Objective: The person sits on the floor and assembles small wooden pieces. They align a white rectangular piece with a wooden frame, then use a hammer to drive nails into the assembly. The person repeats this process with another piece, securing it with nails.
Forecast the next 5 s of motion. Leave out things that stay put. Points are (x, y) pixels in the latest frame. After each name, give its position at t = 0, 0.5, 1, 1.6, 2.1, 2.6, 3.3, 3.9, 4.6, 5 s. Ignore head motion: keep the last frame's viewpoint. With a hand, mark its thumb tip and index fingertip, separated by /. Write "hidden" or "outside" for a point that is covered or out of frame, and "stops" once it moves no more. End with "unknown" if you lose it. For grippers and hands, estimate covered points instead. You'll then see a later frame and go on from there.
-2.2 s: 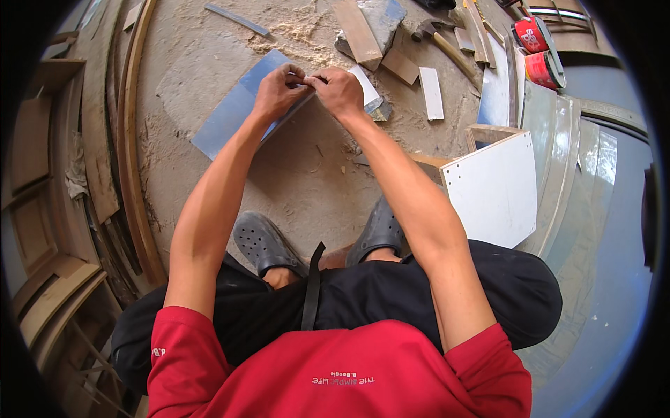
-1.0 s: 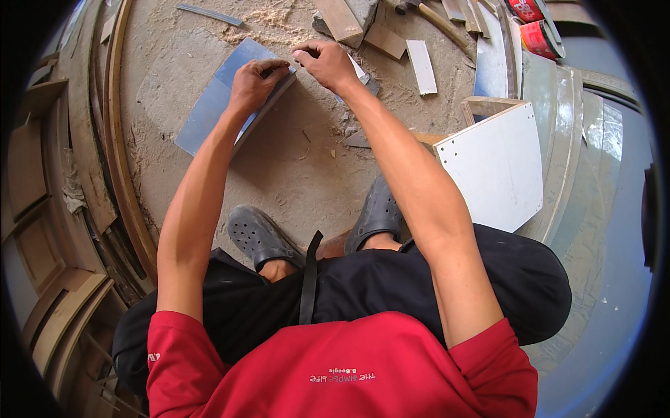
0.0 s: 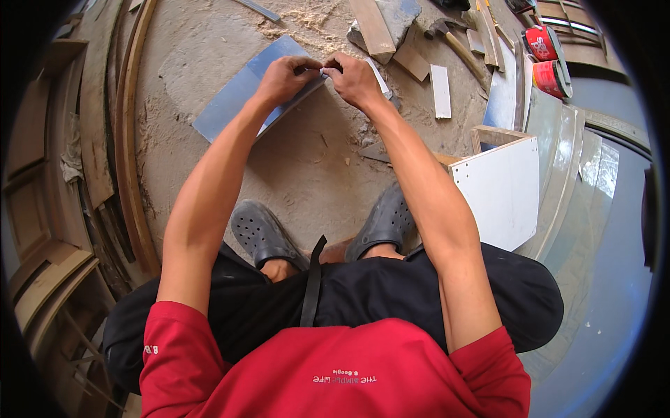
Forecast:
claw hammer with wooden handle: (459, 48) (459, 48) (459, 48) (459, 48) (459, 48) (459, 48) (459, 48) (452, 47) (441, 69) (406, 98)
left hand: (318, 72)/(317, 65) (315, 76)/(316, 69) (313, 73)/(314, 66) (316, 78)/(314, 72) (316, 76)/(317, 70) (313, 77)/(312, 71) (313, 78)/(313, 73) (307, 80)/(307, 76) (314, 76)/(313, 70) (315, 78)/(316, 71)
right hand: (325, 69)/(327, 65) (330, 73)/(325, 69) (323, 71)/(325, 68) (325, 71)/(329, 71) (332, 76)/(326, 70) (336, 91)/(338, 88) (444, 54)/(450, 46) (448, 56)/(459, 49) (435, 50)/(431, 61) (398, 87)/(397, 99)

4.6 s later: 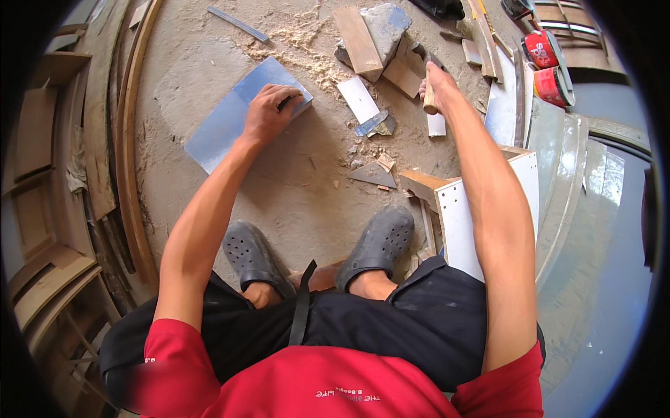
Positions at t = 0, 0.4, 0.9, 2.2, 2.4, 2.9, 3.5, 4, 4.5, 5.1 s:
claw hammer with wooden handle: (431, 84) (395, 116) (392, 125) (392, 125) (392, 125) (392, 125) (396, 128) (359, 126) (334, 119) (332, 121)
left hand: (299, 98)/(298, 93) (301, 100)/(301, 94) (298, 105)/(298, 99) (286, 111)/(290, 105) (286, 110)/(289, 105) (290, 108)/(293, 103) (301, 104)/(300, 99) (304, 106)/(305, 99) (307, 105)/(308, 97) (307, 106)/(310, 95)
right hand: (426, 64)/(423, 75) (388, 105)/(388, 118) (330, 116)/(329, 96) (302, 119)/(303, 107) (302, 118)/(304, 105) (347, 102)/(355, 95) (390, 115)/(393, 120) (348, 121)/(363, 123) (322, 111)/(341, 98) (323, 117)/(336, 96)

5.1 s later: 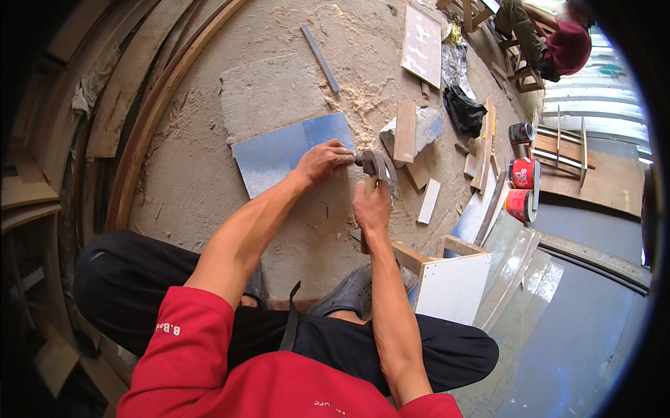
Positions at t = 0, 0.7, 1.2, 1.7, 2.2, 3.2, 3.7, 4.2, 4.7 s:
left hand: (348, 165)/(354, 158) (349, 165)/(354, 160) (342, 160)/(349, 154) (337, 158)/(338, 135) (325, 177)/(335, 133) (320, 175)/(345, 141) stops
right hand: (363, 183)/(378, 171) (363, 183)/(375, 173) (364, 184)/(378, 174) (365, 183)/(376, 176) (364, 180)/(370, 180) (365, 183)/(374, 177) (361, 183)/(370, 184) (361, 178)/(369, 179) (365, 176)/(379, 163)

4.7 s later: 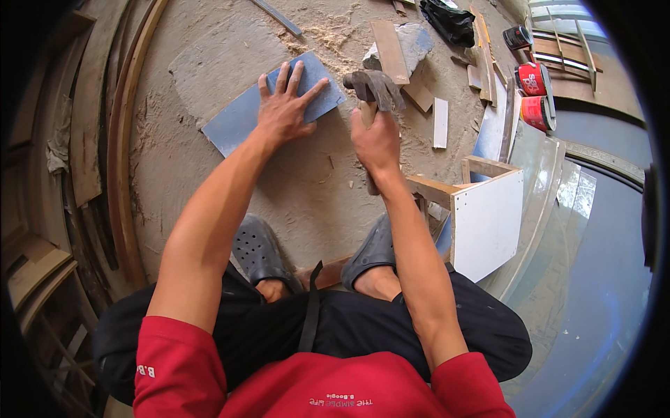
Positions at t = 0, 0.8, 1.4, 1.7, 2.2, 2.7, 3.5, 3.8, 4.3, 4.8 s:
claw hammer with wooden handle: (370, 118) (368, 126) (376, 107) (375, 118) (372, 114) (383, 65) (386, 98) (383, 96) (386, 100) (379, 108)
left hand: (310, 122)/(328, 80) (312, 123)/(328, 79) (325, 119)/(329, 78) (335, 109)/(341, 90) (336, 110)/(344, 92) (319, 123)/(329, 78) stops
right hand: (357, 112)/(369, 93) (353, 122)/(362, 105) (364, 98)/(371, 95) (364, 112)/(370, 110) (360, 111)/(368, 108) (363, 71)/(370, 73) (374, 106)/(377, 103) (368, 98)/(371, 99) (371, 103)/(375, 103) (360, 100)/(370, 105)

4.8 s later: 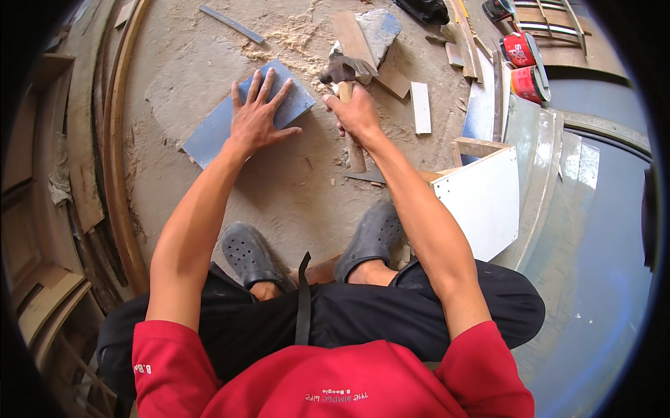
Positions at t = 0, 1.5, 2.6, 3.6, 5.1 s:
claw hammer with wooden handle: (347, 102) (328, 103) (330, 100) (327, 101) (336, 114)
left hand: (291, 124)/(288, 79) (217, 168)/(223, 173) (220, 170)/(225, 174) (218, 171)/(207, 177) (280, 136)/(285, 96)
right hand: (326, 97)/(338, 100) (308, 92)/(314, 95) (309, 94)/(319, 95) (307, 92)/(316, 94) (317, 110)/(329, 91)

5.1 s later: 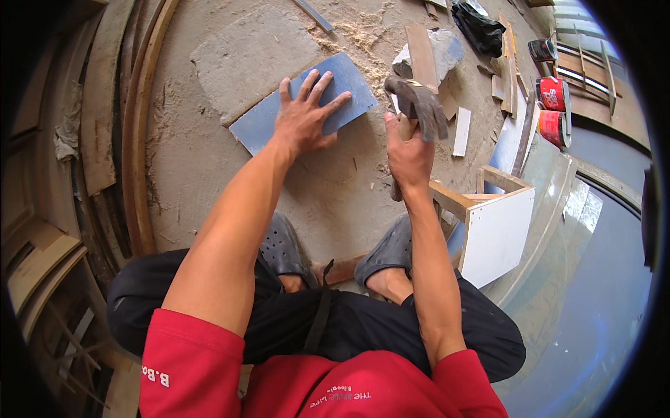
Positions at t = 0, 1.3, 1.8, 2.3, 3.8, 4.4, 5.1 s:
blue-faced wooden panel assembly: (303, 107) (303, 106) (303, 106) (306, 107) (291, 104) (291, 105) (287, 108)
claw hammer with wooden handle: (406, 131) (401, 129) (406, 126) (399, 139) (437, 168) stops
left hand: (334, 132)/(350, 95) (334, 132)/(351, 95) (334, 132)/(349, 95) (334, 132)/(350, 95) (256, 150)/(253, 154) (252, 155)/(251, 163) (245, 153)/(244, 157)
right hand: (388, 121)/(400, 104) (390, 122)/(396, 123) (392, 119)/(394, 121) (385, 130)/(392, 108) (392, 107)/(399, 107) (353, 94)/(357, 102) (346, 107)/(338, 94)

